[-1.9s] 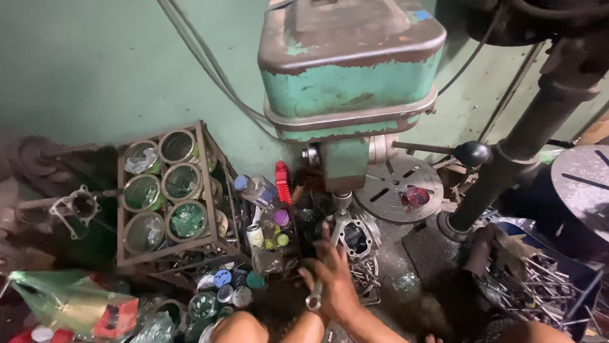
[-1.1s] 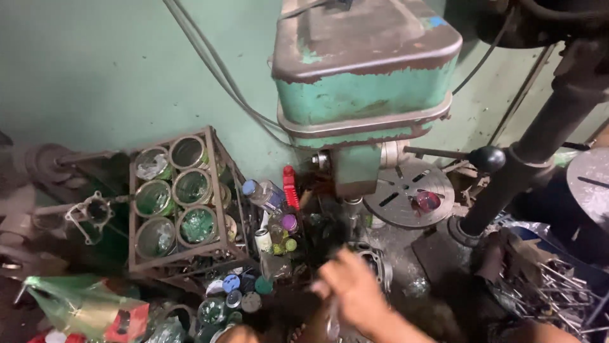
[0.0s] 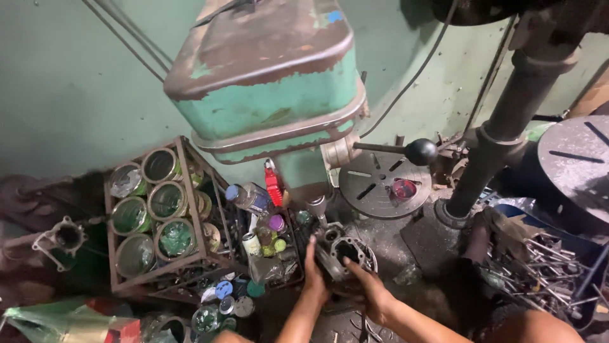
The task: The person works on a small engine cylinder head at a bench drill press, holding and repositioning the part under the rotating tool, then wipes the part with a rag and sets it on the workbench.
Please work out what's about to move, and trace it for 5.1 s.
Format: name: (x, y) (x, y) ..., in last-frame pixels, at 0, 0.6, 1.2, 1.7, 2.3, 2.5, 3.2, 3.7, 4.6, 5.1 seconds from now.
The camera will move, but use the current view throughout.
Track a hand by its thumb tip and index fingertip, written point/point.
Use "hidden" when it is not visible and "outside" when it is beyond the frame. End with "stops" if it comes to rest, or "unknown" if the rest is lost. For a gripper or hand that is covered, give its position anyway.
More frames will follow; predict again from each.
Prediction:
small engine cylinder head: (341, 253) (329, 248) (328, 245) (329, 243) (328, 244) (331, 243) (337, 243) (336, 241) (336, 241) (335, 249)
steel combination wrench: (364, 319) (371, 318) (371, 313) (371, 313) (380, 289) (405, 242) (341, 277) (333, 267) (368, 198) (370, 172)
left hand: (312, 238)/(333, 236) (303, 224)/(326, 224) (303, 222)/(322, 220) (301, 221)/(323, 219) (303, 218)/(324, 217) (305, 218)/(327, 217) (309, 221)/(326, 221) (309, 223)/(324, 223) (309, 220)/(332, 220) (307, 228)/(325, 222)
right hand: (351, 259)/(338, 272) (347, 259)/(345, 258) (346, 256)/(347, 254) (348, 254)/(344, 255) (383, 242)/(385, 257) (419, 221)/(403, 239) (336, 284)/(336, 262) (325, 279)/(324, 265) (383, 196)/(367, 210) (383, 165)/(370, 171)

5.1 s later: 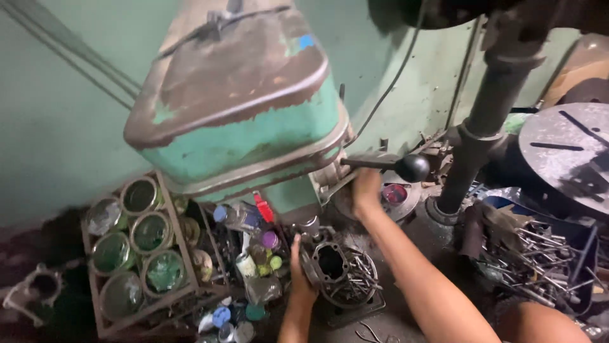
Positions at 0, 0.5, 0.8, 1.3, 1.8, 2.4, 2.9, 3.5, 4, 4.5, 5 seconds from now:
steel combination wrench: (350, 177) (362, 268) (358, 280) (373, 244) (369, 175) hidden hidden hidden hidden hidden hidden
left hand: (295, 242)/(313, 233) (297, 238)/(318, 230) (299, 240)/(317, 234) (299, 239)/(316, 233) (298, 240)/(317, 232) (243, 207)/(226, 201) (218, 172)/(198, 166) (311, 212)/(315, 222) (326, 217)/(316, 219) (322, 219)/(317, 219) (322, 218)/(310, 220)
right hand: (362, 169)/(350, 176) (371, 263)/(358, 260) (361, 273)/(351, 267) (382, 220)/(367, 229) (377, 163)/(367, 172) (343, 250)/(352, 234) (330, 258)/(333, 242) (333, 255)/(340, 233) (337, 251)/(339, 236) stops

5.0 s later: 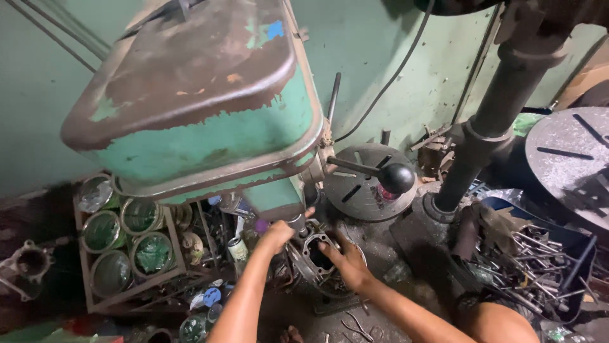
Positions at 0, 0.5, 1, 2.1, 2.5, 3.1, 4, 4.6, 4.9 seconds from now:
small engine cylinder head: (317, 253) (315, 253) (315, 254) (312, 254) (313, 255) (312, 254) (305, 249) stops
left hand: (313, 211)/(301, 210) (311, 210)/(304, 206) (311, 208)/(303, 207) (310, 209)/(298, 212) (311, 207)/(297, 205) (311, 208)/(297, 204) (307, 206)/(295, 198) (306, 202)/(299, 210) (306, 203)/(304, 210)

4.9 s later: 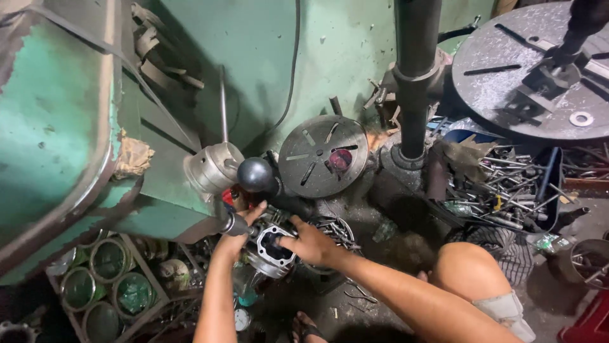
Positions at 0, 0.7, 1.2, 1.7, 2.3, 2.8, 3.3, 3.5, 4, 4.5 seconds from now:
left hand: (261, 205)/(267, 210) (266, 206)/(256, 210) (268, 208)/(266, 215) (268, 205)/(259, 198) (264, 206)/(259, 196) (264, 206)/(256, 199) (263, 206)/(245, 204) (264, 203)/(248, 201) (267, 204)/(263, 209) (267, 205)/(253, 206)

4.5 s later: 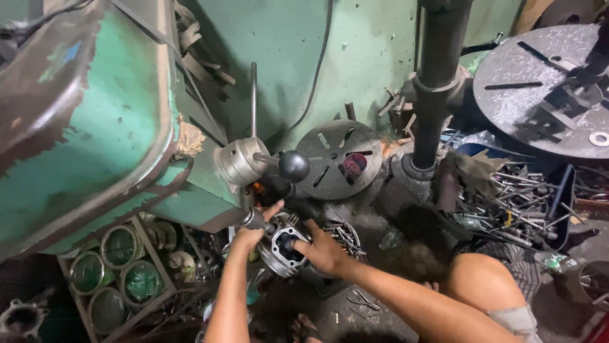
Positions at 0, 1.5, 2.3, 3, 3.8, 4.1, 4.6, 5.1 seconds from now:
left hand: (279, 202)/(264, 203) (280, 206)/(276, 207) (276, 205)/(268, 208) (279, 199)/(272, 211) (275, 201)/(269, 207) (278, 206)/(270, 217) (277, 202)/(256, 191) (276, 207)/(270, 208)

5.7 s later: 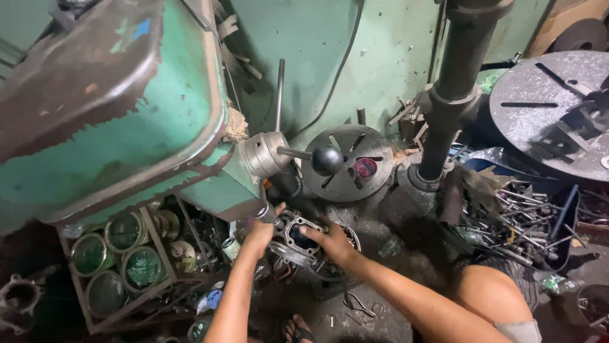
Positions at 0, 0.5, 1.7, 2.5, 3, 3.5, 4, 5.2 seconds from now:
small engine cylinder head: (298, 239) (299, 240) (301, 242) (300, 240) (307, 248) (322, 257) (326, 255) (342, 277)
steel combination wrench: (346, 289) (350, 290) (346, 291) (348, 290) (364, 294) (377, 298) (394, 299) hidden
left hand: (285, 207)/(266, 201) (285, 207)/(267, 204) (287, 204)/(271, 196) (288, 205)/(275, 203) (289, 216)/(274, 204) (145, 146)/(157, 141) (159, 149)/(168, 148) (326, 297)/(313, 260)
right hand: (304, 231)/(309, 216) (302, 232)/(305, 221) (304, 234)/(310, 222) (304, 231)/(311, 226) (315, 250)/(319, 234) (333, 256)/(338, 241) (330, 260)/(355, 227) (365, 300)/(356, 235)

